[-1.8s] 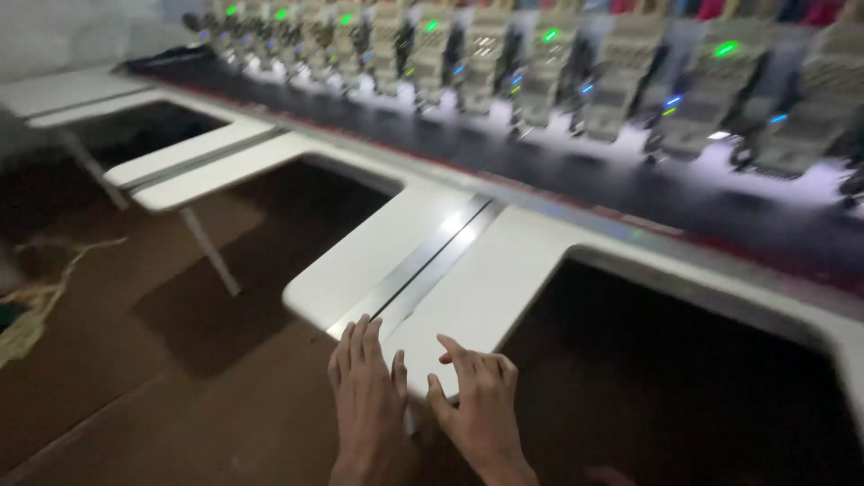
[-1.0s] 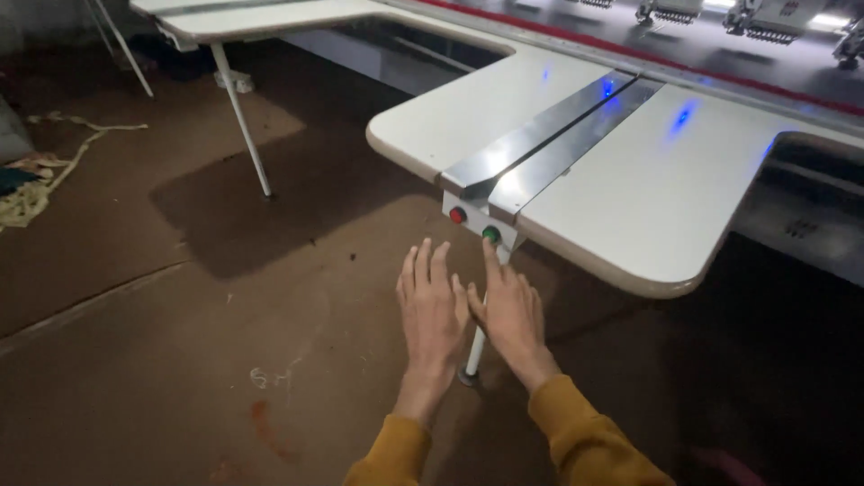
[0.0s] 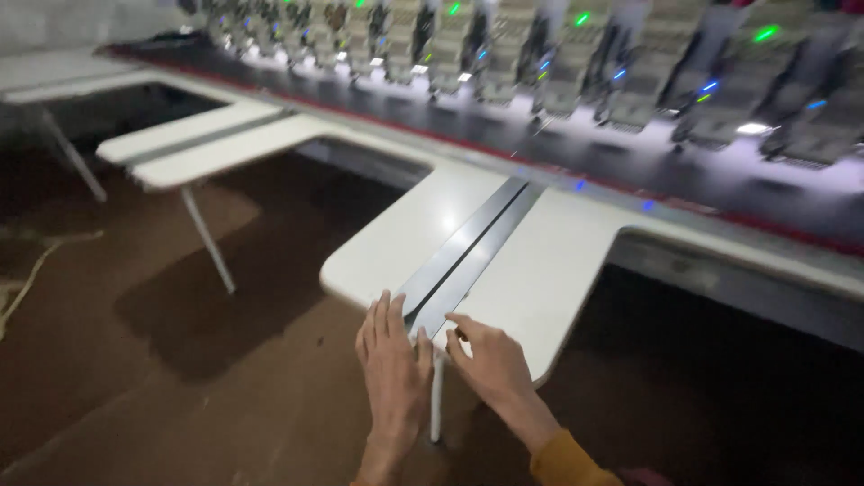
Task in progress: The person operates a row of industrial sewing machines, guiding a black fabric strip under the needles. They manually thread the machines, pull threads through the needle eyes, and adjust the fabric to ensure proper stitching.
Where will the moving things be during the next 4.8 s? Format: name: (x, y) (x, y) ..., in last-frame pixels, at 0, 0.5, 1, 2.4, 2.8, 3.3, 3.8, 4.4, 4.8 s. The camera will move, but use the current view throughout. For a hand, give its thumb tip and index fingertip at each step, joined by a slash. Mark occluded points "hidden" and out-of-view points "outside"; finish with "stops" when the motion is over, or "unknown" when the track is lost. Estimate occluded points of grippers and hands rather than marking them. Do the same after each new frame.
left hand: (421, 329)/(402, 296) (731, 220)/(692, 176) outside outside outside outside outside outside outside
right hand: (450, 334)/(446, 316) (791, 227)/(777, 210) outside outside outside outside outside outside outside

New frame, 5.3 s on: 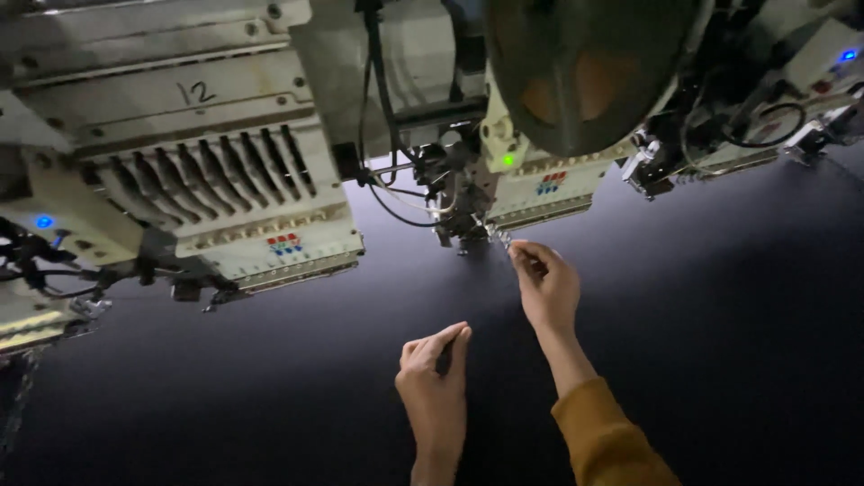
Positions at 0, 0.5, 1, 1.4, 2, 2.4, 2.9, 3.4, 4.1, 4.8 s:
thin dark thread: (470, 324) (460, 318) (480, 298) (454, 378) (488, 474) (429, 469) (352, 419) (338, 339) (336, 334) (357, 339)
left hand: (467, 334)/(466, 326) (457, 326)/(457, 319) (470, 304)/(473, 297) (442, 384)/(457, 380) (494, 480)/outside (423, 470)/outside (344, 422)/(348, 430) (330, 353)/(338, 339) (326, 346)/(336, 337) (350, 349)/(349, 342)
right hand: (514, 252)/(513, 248) (515, 252)/(513, 248) (501, 312)/(492, 310) (461, 386)/(460, 383) (502, 469)/(493, 460) (447, 474)/(439, 470) (403, 371)/(405, 358) (379, 287)/(404, 273) (368, 285)/(370, 281) (378, 287)/(384, 276)

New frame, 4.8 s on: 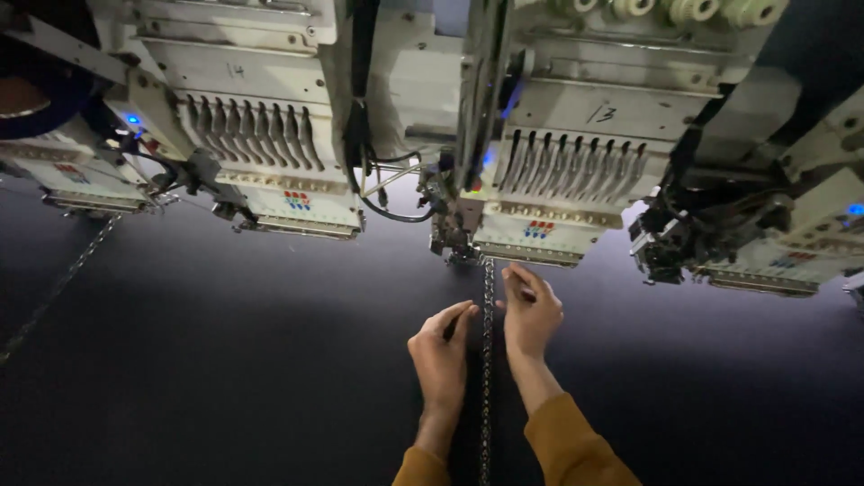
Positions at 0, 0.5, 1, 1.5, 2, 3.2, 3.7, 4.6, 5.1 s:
thin dark thread: (481, 305) (473, 304) (497, 345) (500, 325) (504, 336) (490, 330) (484, 329) (402, 426) (423, 409)
left hand: (473, 310)/(472, 304) (467, 309)/(468, 303) (495, 319)/(505, 323) (499, 341)/(508, 351) (494, 353)/(503, 346) (476, 343)/(490, 343) (472, 340)/(483, 342) (395, 432)/(404, 452) (419, 413)/(426, 413)
right hand: (506, 271)/(512, 264) (509, 276)/(509, 272) (496, 361)/(494, 361) (505, 283)/(498, 290) (522, 258)/(511, 248) (499, 255)/(490, 252) (497, 260)/(497, 257) (458, 425)/(477, 375) (470, 443)/(493, 387)

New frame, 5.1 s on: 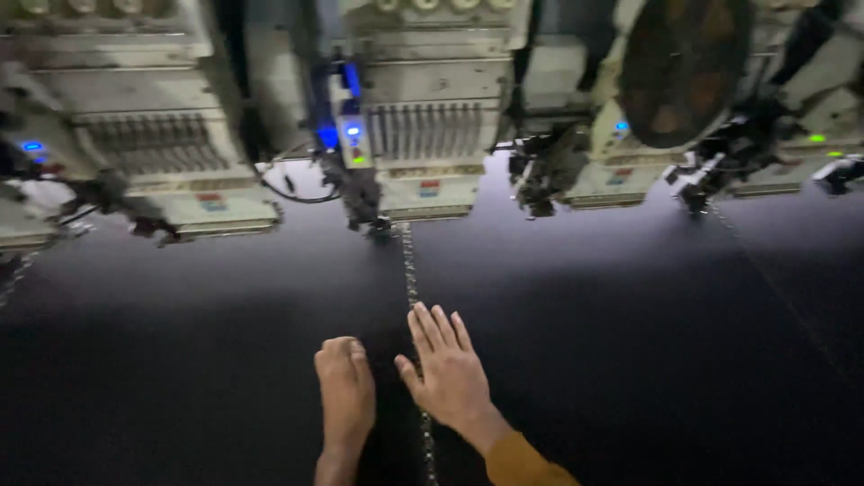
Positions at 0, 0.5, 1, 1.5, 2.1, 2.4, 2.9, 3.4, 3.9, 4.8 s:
thin dark thread: (358, 346) (407, 334) (437, 319) (516, 335) outside outside hidden hidden hidden hidden
left hand: (353, 347)/(362, 350) (405, 343)/(404, 329) (438, 325)/(436, 315) (517, 338)/(515, 331) outside outside unknown
right hand: (399, 360)/(410, 313) (433, 372)/(447, 327) (502, 354)/(529, 316) (532, 348)/(551, 318) (599, 425)/outside outside unknown

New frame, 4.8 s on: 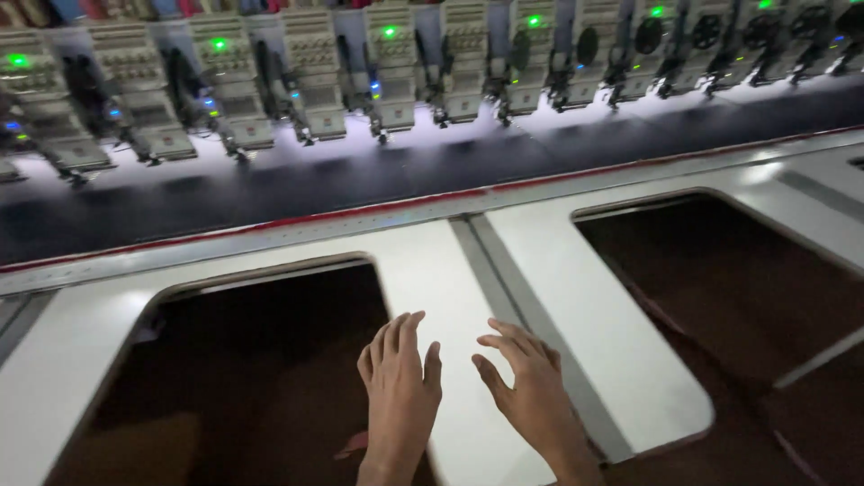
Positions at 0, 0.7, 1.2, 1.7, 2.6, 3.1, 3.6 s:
left hand: (434, 347)/(422, 317) (692, 268)/(673, 252) (836, 228)/(819, 217) outside outside outside outside
right hand: (477, 361)/(479, 345) (734, 282)/(730, 267) (857, 241)/(856, 229) outside outside outside outside

